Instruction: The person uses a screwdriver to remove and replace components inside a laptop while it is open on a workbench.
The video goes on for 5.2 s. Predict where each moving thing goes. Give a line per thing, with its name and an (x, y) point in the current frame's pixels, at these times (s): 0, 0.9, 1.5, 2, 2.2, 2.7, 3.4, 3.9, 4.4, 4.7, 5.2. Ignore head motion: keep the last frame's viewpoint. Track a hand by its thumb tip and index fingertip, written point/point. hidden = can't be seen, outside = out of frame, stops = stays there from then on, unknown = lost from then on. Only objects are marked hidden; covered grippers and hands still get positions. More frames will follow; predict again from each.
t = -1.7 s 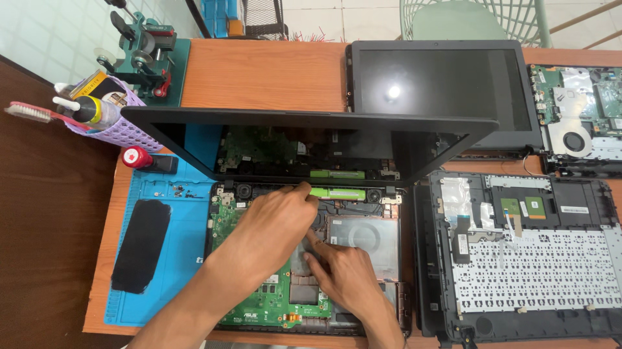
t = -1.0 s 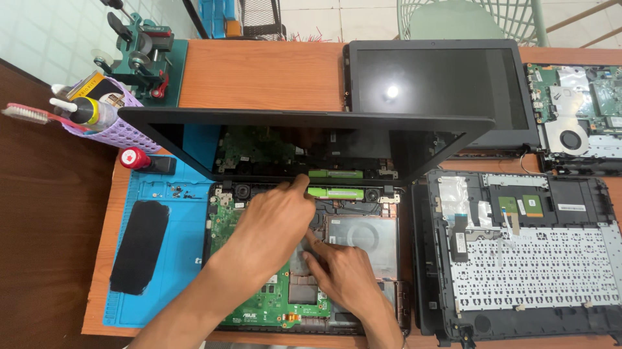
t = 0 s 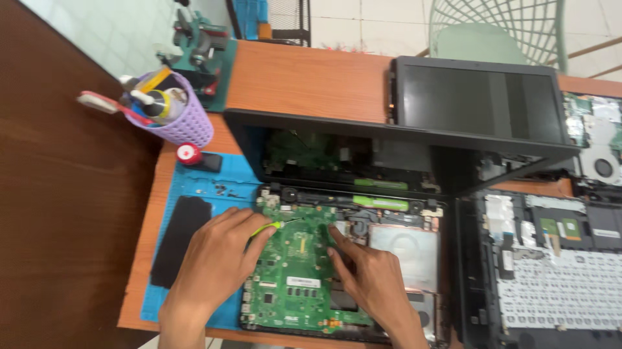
lime green precision screwdriver: (270, 227) (213, 215) (204, 214) (202, 209) (203, 209) (203, 212) (202, 214) (200, 213) (202, 215) (202, 217) (194, 218)
left hand: (269, 233)/(265, 228) (208, 223)/(212, 210) (193, 222)/(199, 214) (195, 217)/(198, 207) (193, 220)/(197, 209) (193, 222)/(197, 213) (192, 223)/(196, 213) (188, 219)/(194, 213) (188, 220)/(195, 216) (187, 224)/(196, 216) (185, 224)/(188, 212)
right hand: (334, 254)/(332, 224) (247, 229)/(253, 197) (243, 225)/(244, 189) (243, 223)/(249, 193) (244, 221)/(251, 193) (239, 223)/(243, 194) (236, 201)/(240, 190) (242, 194)/(245, 192) (236, 200)/(239, 193) (238, 202)/(239, 196) (239, 210)/(235, 204)

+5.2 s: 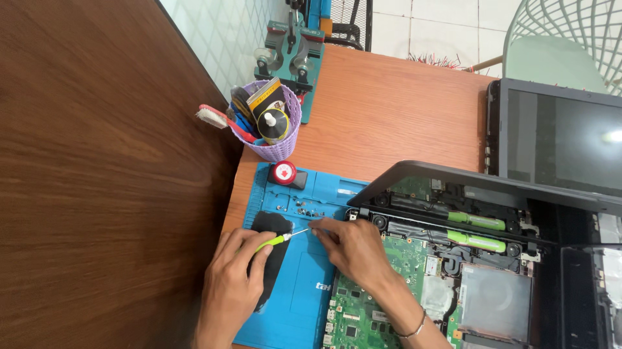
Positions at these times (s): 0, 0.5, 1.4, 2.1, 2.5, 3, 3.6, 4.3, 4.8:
lime green precision screwdriver: (277, 240) (280, 247) (367, 284) (440, 274) (443, 265) hidden hidden hidden hidden
left hand: (268, 246)/(270, 233) (273, 254)/(273, 243) (366, 295)/(358, 282) (447, 280)/(436, 271) (446, 273)/(434, 265) (439, 268)/(446, 262) (434, 266)/(441, 261) (432, 265)/(439, 262) (446, 270)/(451, 264)
right hand: (318, 233)/(312, 224) (324, 240)/(321, 225) (418, 279)/(420, 268) (435, 293)/(431, 270) (436, 295)/(431, 270) (439, 294)/(433, 274) stops

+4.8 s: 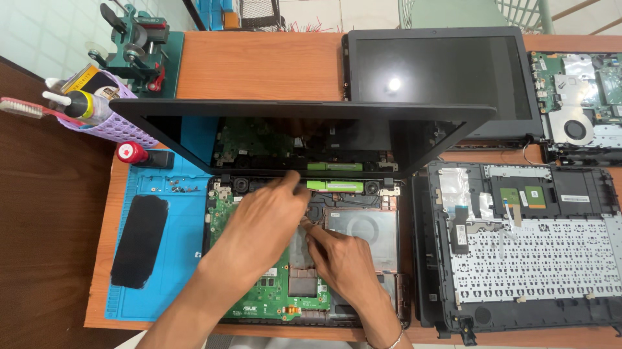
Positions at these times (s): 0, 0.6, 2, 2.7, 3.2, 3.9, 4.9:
lime green precision screwdriver: hidden hidden hidden hidden (194, 223) (156, 218) (150, 219)
left hand: (284, 213)/(290, 207) (278, 214)/(284, 203) (275, 212)/(280, 198) (269, 212)/(279, 191) (192, 230)/(189, 222) (151, 227)/(152, 217) (142, 229)/(143, 220)
right hand: (311, 242)/(307, 227) (311, 242)/(307, 226) (313, 240)/(308, 225) (312, 238)/(306, 222) (270, 238)/(268, 218) (202, 224)/(205, 191) (200, 222)/(200, 192)

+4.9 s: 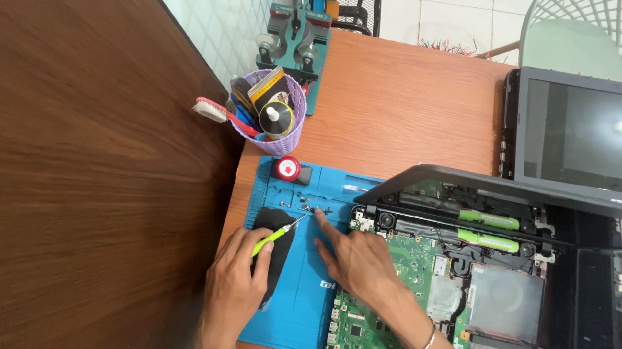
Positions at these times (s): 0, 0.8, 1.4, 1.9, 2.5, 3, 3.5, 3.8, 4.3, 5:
lime green precision screwdriver: (276, 235) (263, 238) (270, 216) (273, 220) (272, 223) (273, 225) (275, 224) (273, 223) (271, 223) (269, 241)
left hand: (269, 245)/(266, 233) (268, 241)/(263, 229) (279, 212)/(271, 207) (280, 216)/(273, 213) (274, 220)/(271, 214) (276, 223)/(273, 216) (280, 223)/(276, 215) (277, 223)/(273, 214) (272, 222)/(269, 214) (267, 238)/(269, 231)
right hand: (320, 245)/(318, 208) (318, 238)/(315, 209) (328, 244)/(315, 206) (328, 248)/(317, 214) (321, 228)/(324, 216) (319, 221)/(320, 210) (323, 215)/(323, 205) (327, 215)/(322, 197) (323, 216)/(319, 202) (332, 238)/(330, 228)

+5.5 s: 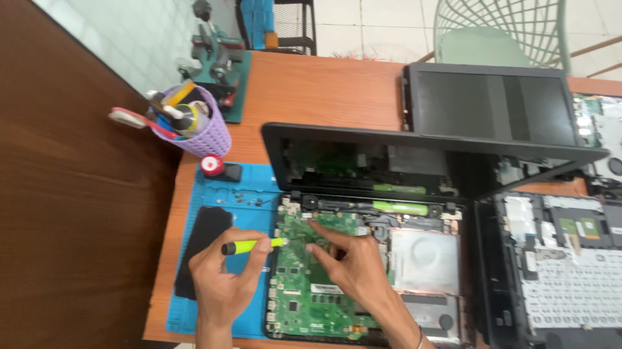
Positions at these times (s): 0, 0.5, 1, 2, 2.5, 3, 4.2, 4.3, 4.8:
lime green precision screwdriver: (259, 244) (323, 235) (342, 226) (365, 224) (361, 229) hidden hidden hidden hidden
left hand: (267, 239)/(260, 237) (331, 234)/(324, 233) (353, 228)/(346, 222) (375, 229)/(367, 222) (369, 232)/(364, 228) (356, 231)/(363, 227) (364, 230)/(366, 227) (369, 229)/(372, 224) (365, 232)/(362, 231)
right hand: (311, 250)/(313, 223) (369, 252)/(369, 237) (371, 261)/(366, 240) stops

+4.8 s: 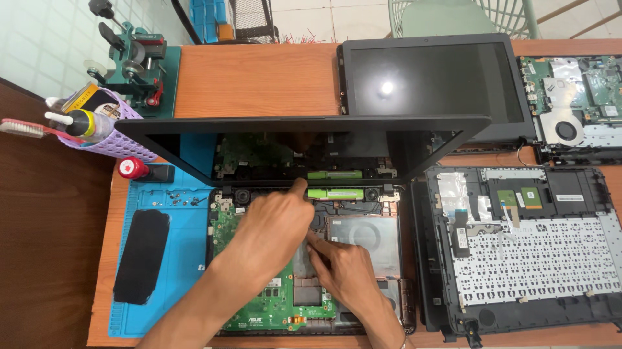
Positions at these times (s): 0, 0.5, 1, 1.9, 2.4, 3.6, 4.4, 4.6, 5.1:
left hand: (292, 224)/(289, 223) (292, 220)/(290, 218) (294, 222)/(291, 222) (288, 227)/(294, 209) (284, 223)/(288, 211) (283, 219)/(285, 208) (290, 223)/(294, 207) stops

